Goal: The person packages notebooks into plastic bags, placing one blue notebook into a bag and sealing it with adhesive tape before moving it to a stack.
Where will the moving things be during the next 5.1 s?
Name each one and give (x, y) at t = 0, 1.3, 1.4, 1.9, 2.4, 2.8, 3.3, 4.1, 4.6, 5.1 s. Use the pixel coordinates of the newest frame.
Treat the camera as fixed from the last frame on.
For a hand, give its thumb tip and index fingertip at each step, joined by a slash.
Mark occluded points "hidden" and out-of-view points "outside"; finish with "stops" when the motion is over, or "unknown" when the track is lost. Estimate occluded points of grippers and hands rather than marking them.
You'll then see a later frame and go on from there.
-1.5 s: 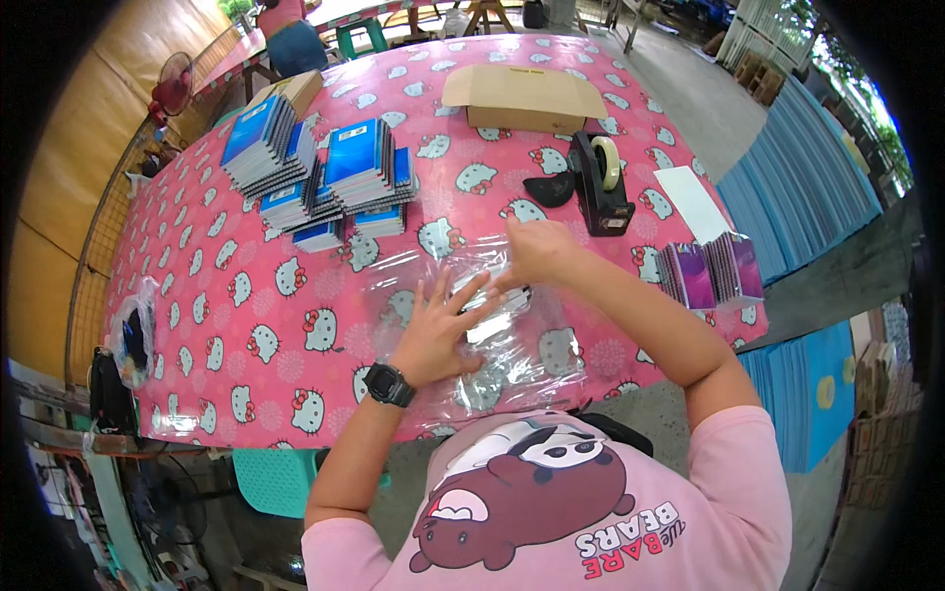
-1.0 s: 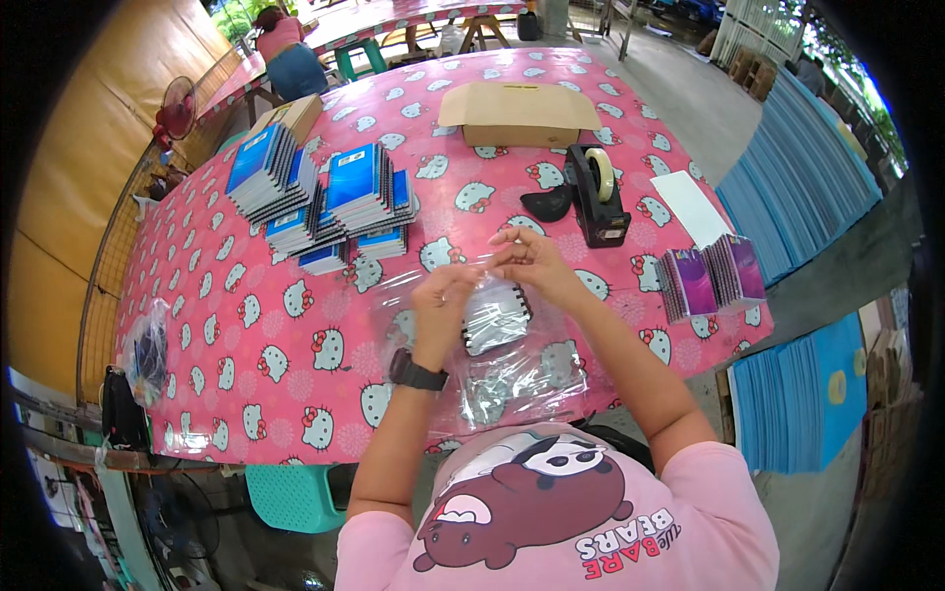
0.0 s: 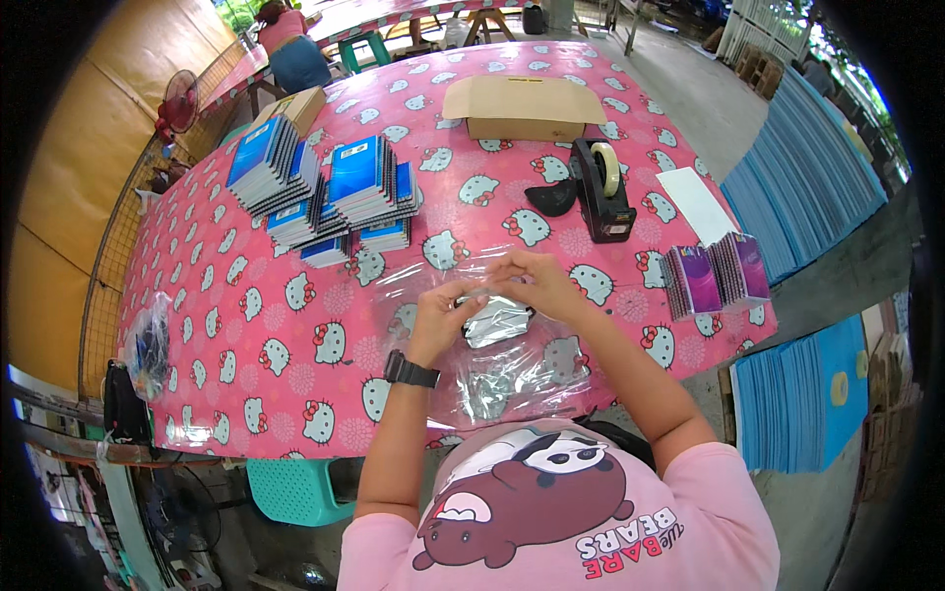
plastic-wrapped purple notebook bundle: (495, 318) (487, 309) (491, 307) (491, 314) (490, 312) (489, 314) (489, 314) (572, 288) (711, 275) (716, 274)
left hand: (481, 311)/(482, 289) (465, 290)/(436, 251) (487, 341)/(465, 303) (508, 363)/(506, 311) (507, 364)/(509, 309) (501, 366)/(508, 312) (501, 361)/(516, 305) (533, 272)/(510, 243) (517, 381)/(501, 335) (458, 355)/(434, 325)
right hand: (494, 298)/(486, 260) (491, 296)/(497, 274) (493, 295)/(498, 275) (629, 196)/(640, 192) (624, 236)/(633, 228) (482, 291)/(475, 267) (493, 296)/(489, 265) (565, 342)/(586, 263) (686, 283)/(702, 248) (537, 320)/(513, 298)

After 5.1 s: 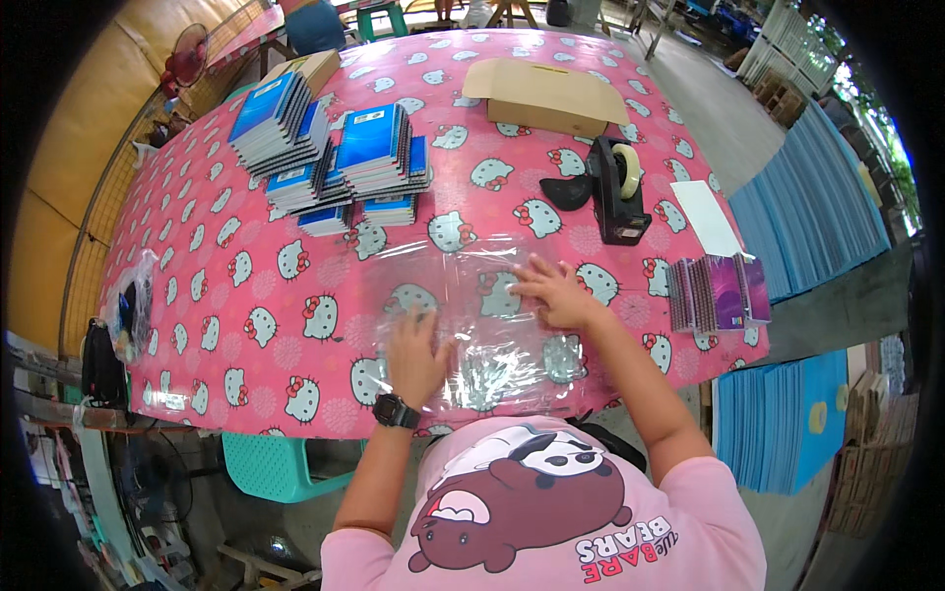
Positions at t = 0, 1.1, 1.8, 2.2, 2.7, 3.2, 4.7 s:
bundle of blue spiral notebooks: (372, 143) (385, 156) (470, 330) (462, 310) (458, 308) (460, 310) (451, 309)
left hand: (452, 341)/(430, 308) (420, 290)/(388, 262) (482, 364)/(456, 319) (467, 309)/(460, 300) (461, 322)/(423, 298) (457, 356)/(419, 305) (453, 320)/(432, 287)
right hand: (535, 312)/(513, 288) (406, 161)/(428, 168) (483, 355)/(483, 300) (541, 265)/(539, 249) (536, 263)/(535, 255) (536, 273)/(540, 270) (461, 307)/(484, 257)

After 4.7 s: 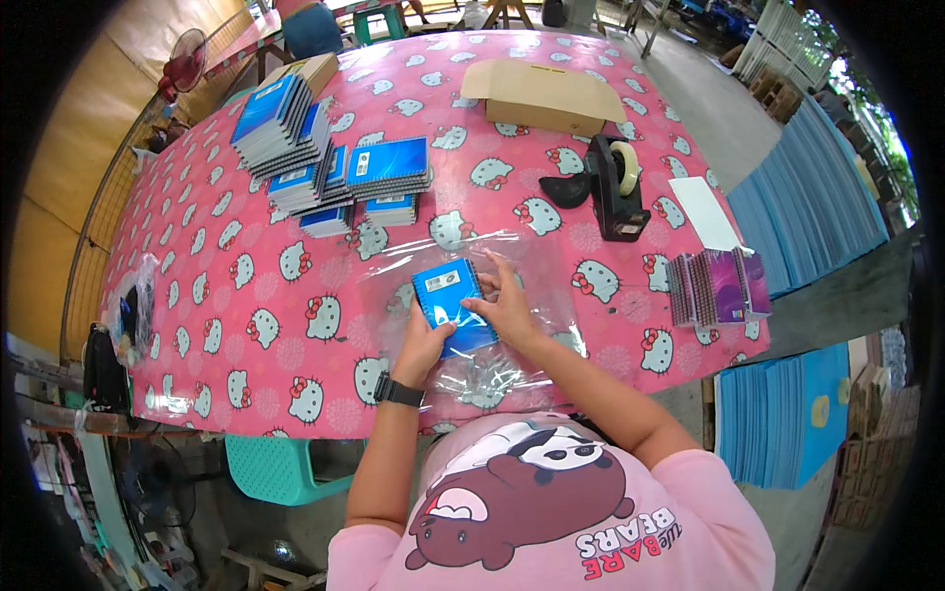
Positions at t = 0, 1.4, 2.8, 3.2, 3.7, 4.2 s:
bundle of blue spiral notebooks: (453, 307) (470, 302) stops
left hand: (456, 319)/(434, 287) (411, 295)/(398, 285) (439, 283)/(432, 262) (479, 365)/(475, 330) (441, 323)/(424, 301) (447, 312)/(432, 286)
right hand: (463, 306)/(485, 256) (475, 305)/(477, 263) (464, 294)/(463, 271) (474, 283)/(471, 267) (466, 303)/(463, 276) (495, 302)/(505, 277)

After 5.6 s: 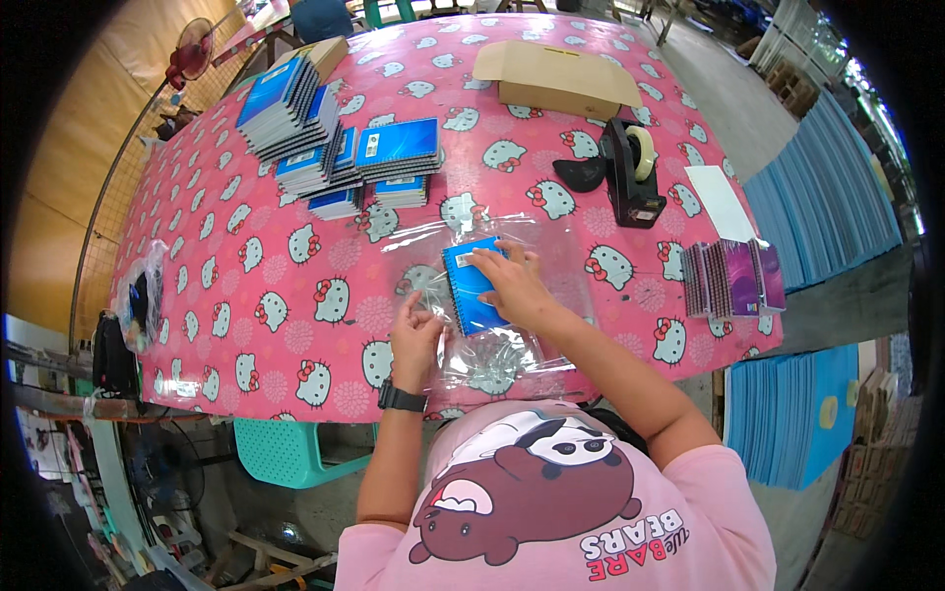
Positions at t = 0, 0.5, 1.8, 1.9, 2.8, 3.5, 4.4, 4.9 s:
bundle of blue spiral notebooks: (480, 285) (486, 284) (479, 286) (481, 283) (485, 285) (489, 285) (496, 277) (502, 281)
clear plastic wrapping sheet: (483, 301) (488, 299) (483, 300) (485, 298) (490, 299) (493, 299) (496, 281) (502, 284)
left hand: (442, 315)/(421, 292) (480, 327)/(452, 288) (484, 307)/(478, 261) (488, 307)/(480, 260) (489, 309)/(478, 260) (489, 305)/(478, 251) (511, 318)/(456, 250) (500, 319)/(458, 257)
right hand: (484, 296)/(470, 259) (462, 286)/(468, 242) (475, 331)/(477, 240) (475, 332)/(476, 240) (654, 204)/(670, 193) (488, 289)/(510, 246) (505, 314)/(518, 243) (549, 297)/(539, 237)

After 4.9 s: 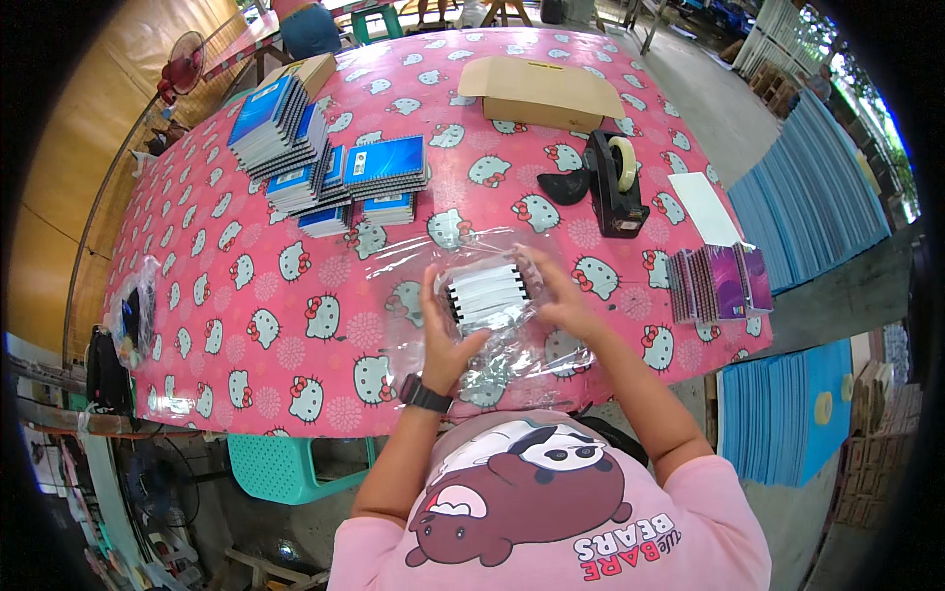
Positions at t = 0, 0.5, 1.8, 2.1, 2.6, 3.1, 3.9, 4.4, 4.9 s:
left hand: (486, 333)/(443, 273) (457, 353)/(461, 302) (462, 347)/(487, 298) (462, 349)/(502, 302) (460, 352)/(499, 303) (463, 354)/(497, 303) (468, 288)/(464, 263) (460, 271)/(456, 241) (471, 333)/(479, 301)
right hand: (534, 309)/(522, 250) (509, 302)/(507, 251) (503, 309)/(499, 231) (510, 284)/(508, 228) (634, 191)/(645, 183) (540, 247)/(541, 237) (495, 267)/(491, 227) (524, 314)/(513, 282) (521, 310)/(510, 279)

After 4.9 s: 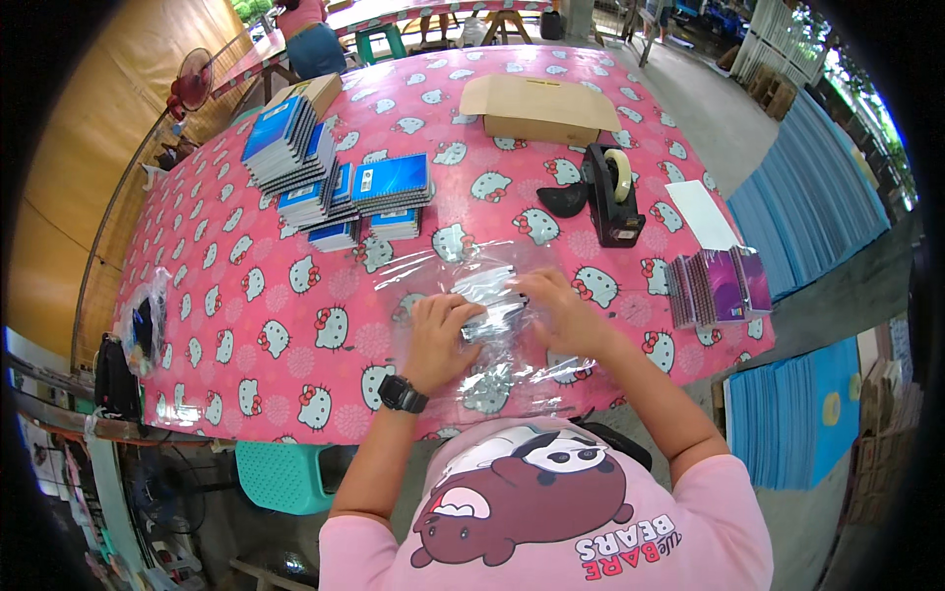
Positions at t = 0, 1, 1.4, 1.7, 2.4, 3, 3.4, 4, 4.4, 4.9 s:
left hand: (475, 340)/(481, 308) (493, 323)/(480, 314) (486, 295)/(463, 273) (474, 291)/(473, 271) (473, 290)/(472, 277) (474, 301)/(473, 274) (471, 309)/(470, 293) (487, 327)/(491, 304) (483, 326)/(488, 304) (487, 325)/(470, 289)
right hand: (521, 317)/(510, 286) (500, 294)/(495, 257) (500, 308)/(496, 256) (488, 291)/(483, 252) (493, 282)/(484, 256) (492, 283)/(471, 261) (498, 319)/(486, 297) (637, 204)/(653, 196) (635, 227)/(647, 220) (500, 294)/(527, 286)

